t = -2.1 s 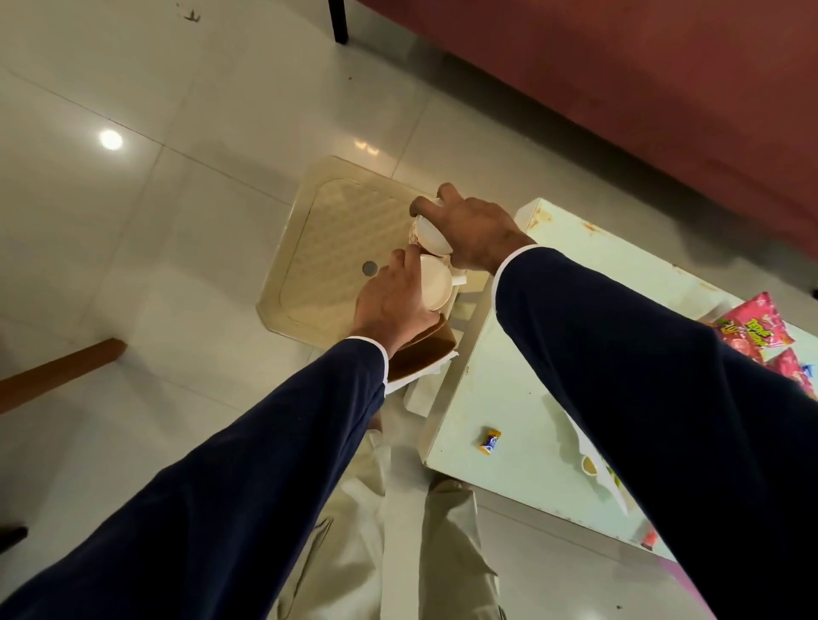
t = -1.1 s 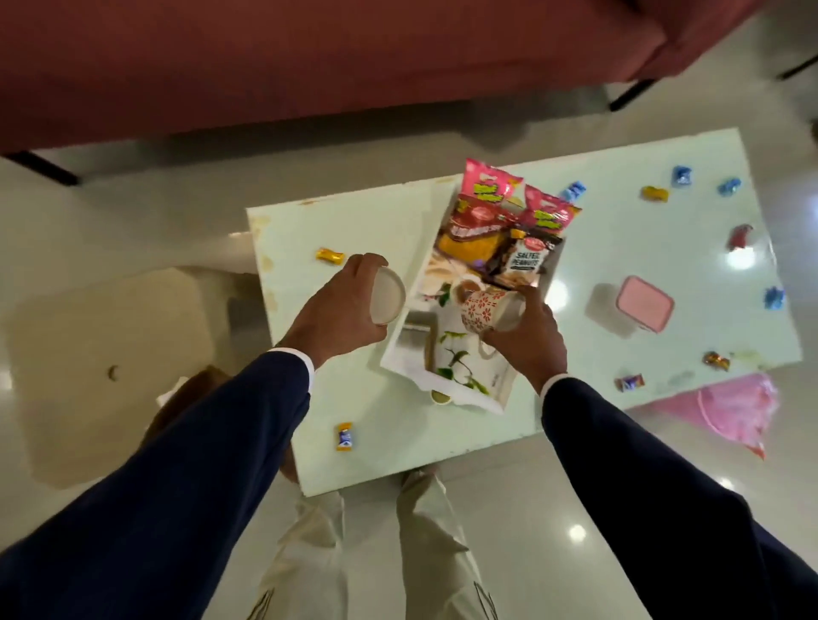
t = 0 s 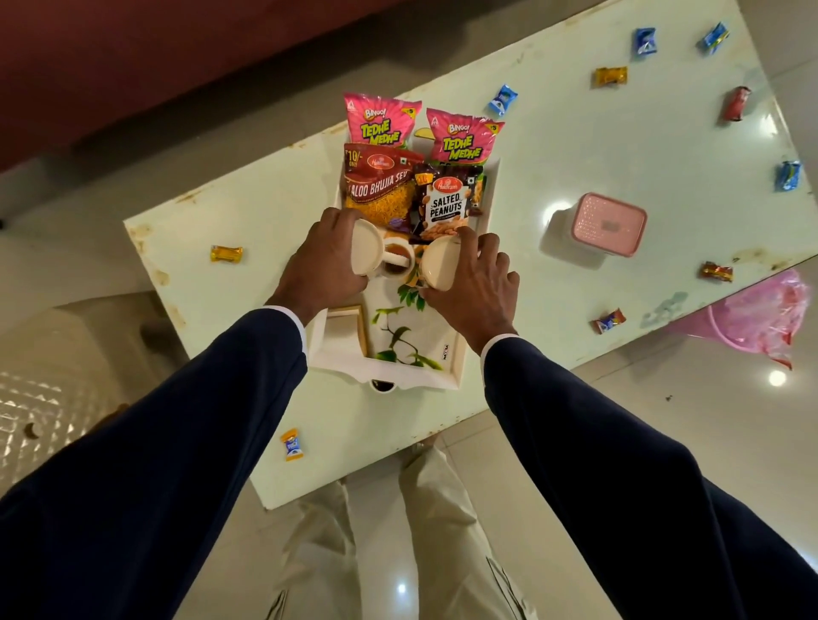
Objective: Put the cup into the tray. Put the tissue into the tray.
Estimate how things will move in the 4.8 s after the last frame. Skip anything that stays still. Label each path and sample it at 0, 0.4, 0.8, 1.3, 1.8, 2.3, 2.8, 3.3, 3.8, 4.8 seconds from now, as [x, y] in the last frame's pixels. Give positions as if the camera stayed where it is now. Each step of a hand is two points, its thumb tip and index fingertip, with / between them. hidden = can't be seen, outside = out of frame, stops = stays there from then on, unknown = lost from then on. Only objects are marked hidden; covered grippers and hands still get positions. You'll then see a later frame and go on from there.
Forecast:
brown napkin holder: [103, 460] [103, 460] [103, 460] [103, 460] [103, 460] [104, 464] [128, 454] [5, 496] [28, 515] [19, 504]
white tissues: [108, 474] [108, 474] [108, 474] [108, 474] [108, 474] [108, 474] [100, 496] [112, 471] [121, 463] [102, 437]
left hand: [369, 281]/[359, 219] [358, 276]/[378, 206] [381, 268]/[362, 208] [358, 276]/[381, 220] [268, 344]/[263, 289] outside [81, 517]/[63, 487] outside outside outside
right hand: [423, 289]/[465, 238] [424, 291]/[459, 238] [421, 289]/[461, 236] [411, 281]/[459, 237] [342, 324]/[338, 281] [121, 470]/[75, 433] [108, 474]/[67, 461] [116, 462]/[150, 410] [116, 466]/[148, 423] [73, 445]/[99, 409]

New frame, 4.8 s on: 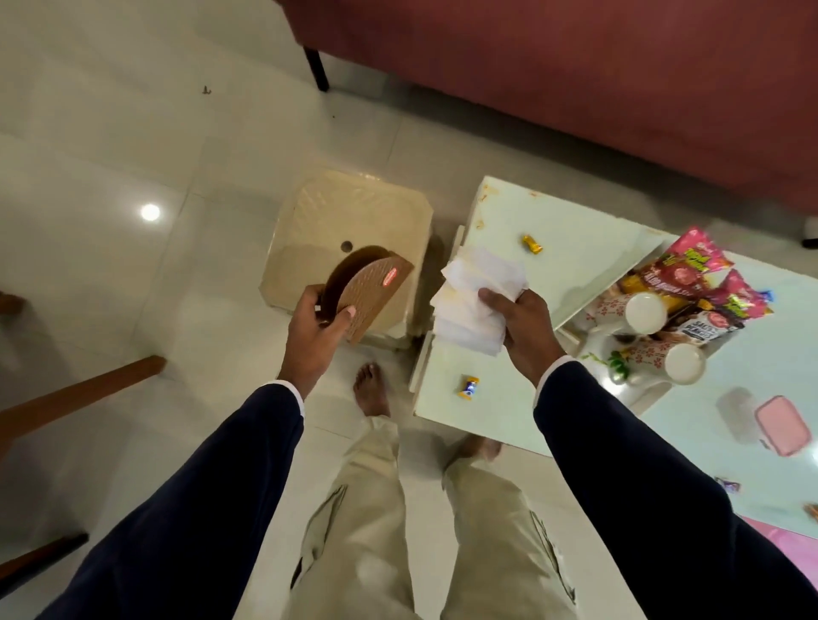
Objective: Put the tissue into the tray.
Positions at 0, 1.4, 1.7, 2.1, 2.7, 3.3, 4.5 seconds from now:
brown napkin holder: [367, 291] outside outside outside [625, 378] [612, 375] [606, 380]
white tissues: [476, 300] outside outside [787, 310] [614, 368] [605, 365] [621, 373]
white serving tray: [645, 332] [645, 332] [645, 332] [645, 332] [645, 332] [645, 332] [656, 346]
left hand: [352, 307]/[340, 294] [805, 345]/[805, 267] outside [750, 355]/[764, 285] [598, 377]/[608, 353] [602, 368]/[610, 351] [570, 392]/[555, 362]
right hand: [480, 295]/[483, 285] outside outside outside [629, 396]/[638, 374] [611, 390]/[625, 366] [768, 352]/[766, 339]

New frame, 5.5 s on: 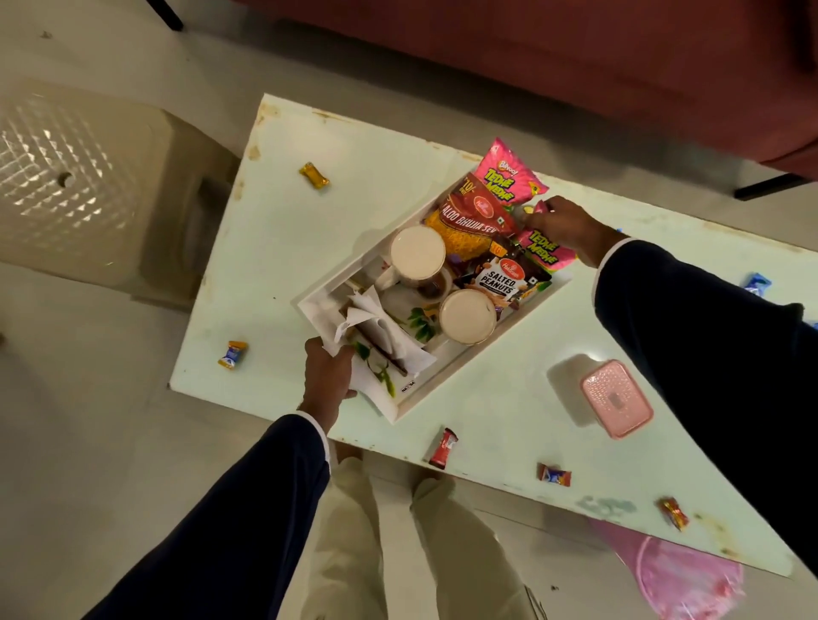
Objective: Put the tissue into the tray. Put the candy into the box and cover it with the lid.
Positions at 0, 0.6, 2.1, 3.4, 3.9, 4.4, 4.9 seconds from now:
white floral mug: [417, 254] [452, 264] [459, 268] stops
white floral mug: [468, 316] [435, 347] stops
brown napkin holder: [376, 337] [359, 292] [370, 283] stops
white tissues: [387, 329] [370, 294] [377, 291] stops
white serving tray: [435, 289] [431, 304] [439, 307] stops
clear plastic box: [610, 400] [610, 400] [610, 400] [605, 395] [649, 418] [624, 401] [621, 409]
pink lid: [616, 399] [616, 399] [616, 399] [602, 386] [654, 419] [673, 405] [694, 406]
left hand: [353, 343]/[334, 343] [340, 262]/[325, 256] [301, 378]/[334, 368] [595, 411]/[603, 379] [667, 402]/[667, 385] [646, 386]/[638, 372] [629, 387]/[624, 374]
right hand: [509, 208]/[531, 214] [548, 315]/[550, 325] [435, 393]/[431, 380] [610, 428]/[645, 384] [680, 464]/[658, 426] [719, 438]/[695, 430] [713, 430]/[713, 428]

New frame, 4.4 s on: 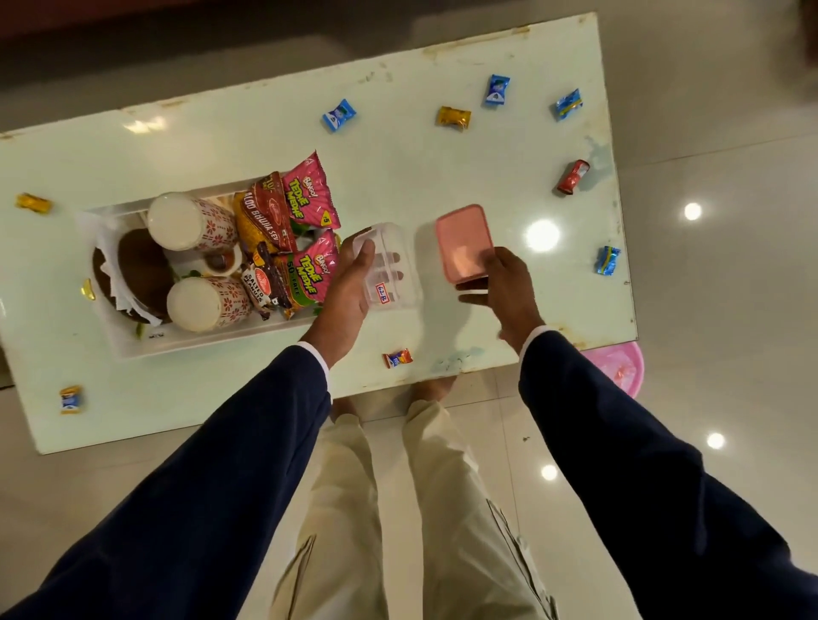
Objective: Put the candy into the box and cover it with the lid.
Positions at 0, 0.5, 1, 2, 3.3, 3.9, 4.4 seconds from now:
clear plastic box: [383, 267] [401, 273] [394, 248] stops
pink lid: [464, 244] [484, 235] stops
blue and orange wrapped candy: [70, 399] [70, 399] [70, 399] [70, 399] [70, 399] [73, 394] [29, 352]
orange and blue wrapped candy: [397, 358] [397, 358] [397, 358] [403, 357] [360, 283] hidden hidden
bronze wrapped candy: hidden hidden hidden [513, 337] [360, 268] hidden hidden
left hand: [370, 246]/[381, 235] [373, 253]/[386, 241] [380, 263]/[375, 238] [404, 369]/[402, 344] [220, 343]/[222, 322] [73, 406]/[52, 393] [16, 352]/[10, 360]
right hand: [485, 256]/[472, 259] [470, 252]/[487, 248] [428, 257]/[430, 235] [499, 359]/[517, 332] [287, 321]/[282, 319] [38, 369]/[29, 374] [5, 209]/outside

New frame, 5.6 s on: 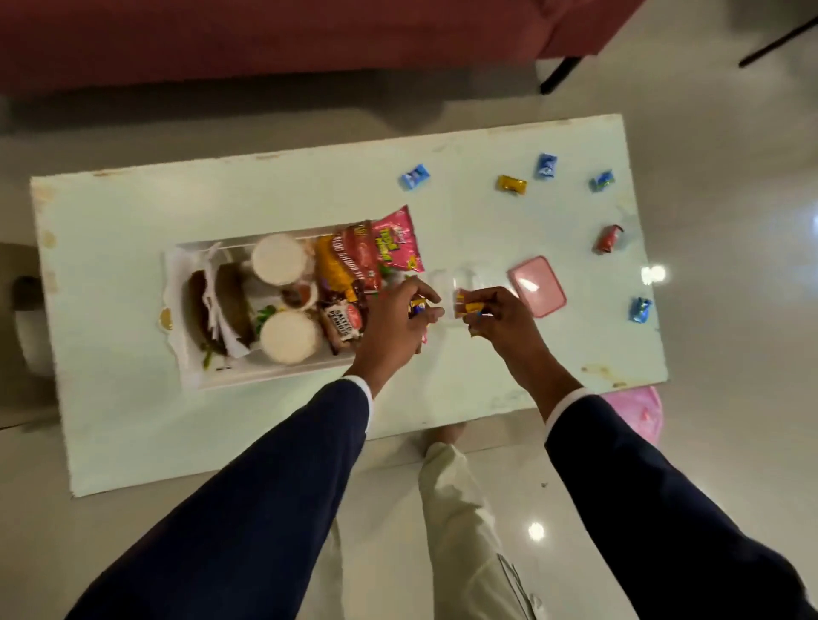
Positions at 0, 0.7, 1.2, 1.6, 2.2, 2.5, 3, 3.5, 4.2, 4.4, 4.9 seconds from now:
gold wrapped candy: [473, 307] [466, 279] hidden hidden hidden hidden hidden hidden hidden hidden hidden
red wrapped candy: hidden hidden [358, 408] [368, 337] [376, 233] [444, 259] hidden hidden hidden hidden hidden
light blue wrapped candy: [414, 176] [414, 176] [414, 176] [414, 176] [421, 200] [477, 208] [480, 289] [484, 283] hidden hidden hidden
red wrapped candy: [608, 238] [608, 238] [608, 238] [608, 238] [608, 238] [608, 238] [608, 238] [608, 238] [611, 238] [596, 252] [475, 264]
blue and yellow wrapped candy: [640, 309] [640, 309] [640, 309] [640, 309] [640, 309] [640, 309] [640, 309] [646, 308] [626, 322] [625, 321] [526, 290]
left hand: [438, 308]/[434, 303] [409, 332]/[422, 319] [364, 411]/[345, 408] [379, 341]/[370, 324] [381, 241]/[376, 222] [450, 264]/[446, 254] [471, 272]/[463, 260] [554, 275]/[567, 260] [614, 250]/[621, 229] [593, 253]/[603, 254] [475, 266]/[491, 259]
right hand: [470, 324]/[470, 307] [485, 296]/[474, 292] [434, 367]/[422, 365] [447, 269]/[430, 262] [433, 199]/[425, 197] [474, 219]/[476, 201] [497, 288]/[491, 274] [649, 308]/[665, 306] [630, 314]/[626, 317] [629, 307]/[624, 314] [525, 293]/[517, 281]

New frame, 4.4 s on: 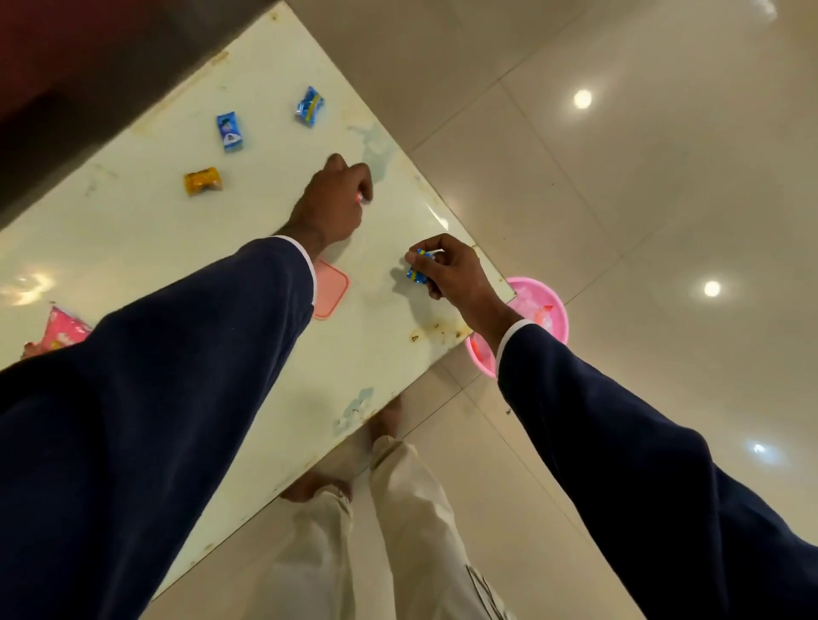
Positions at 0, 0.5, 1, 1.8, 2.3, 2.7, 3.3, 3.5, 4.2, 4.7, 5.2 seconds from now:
pink lid: [329, 288] [329, 288] [329, 288] [329, 288] [329, 288] [329, 288] [329, 288] [329, 288] [329, 288] [300, 285] [290, 271]
gold wrapped candy: [202, 180] [202, 180] [202, 180] [222, 181] [178, 273] [208, 327] hidden hidden hidden hidden hidden
dark blue wrapped candy: [229, 130] [229, 130] [229, 130] [247, 152] [259, 250] [204, 338] hidden hidden hidden hidden hidden
blue and yellow wrapped candy: [309, 106] [309, 106] [309, 106] [309, 106] [309, 106] [309, 106] [312, 108] [317, 129] [249, 345] stops
red wrapped candy: [359, 197] [182, 321] hidden hidden hidden [202, 340] stops
blue and yellow wrapped candy: [418, 268] [254, 318] [202, 368] hidden hidden hidden hidden hidden hidden hidden hidden
left hand: [349, 204]/[364, 197] [169, 330]/[187, 309] [175, 377]/[183, 353] [217, 209]/[210, 178] [174, 287]/[171, 270] [199, 363]/[182, 353] [195, 333]/[175, 307] [185, 340]/[173, 313] [189, 361]/[174, 333] [202, 365]/[173, 337] [202, 364]/[183, 342]
right hand: [408, 253]/[415, 259] [259, 320]/[248, 307] [267, 335]/[259, 336] [257, 150]/[242, 144] [264, 247]/[248, 253] [222, 343]/[210, 321] [326, 133]/[296, 90] [323, 131]/[307, 120] [245, 340]/[229, 318] [296, 326]/[290, 264] [273, 284]/[284, 284]

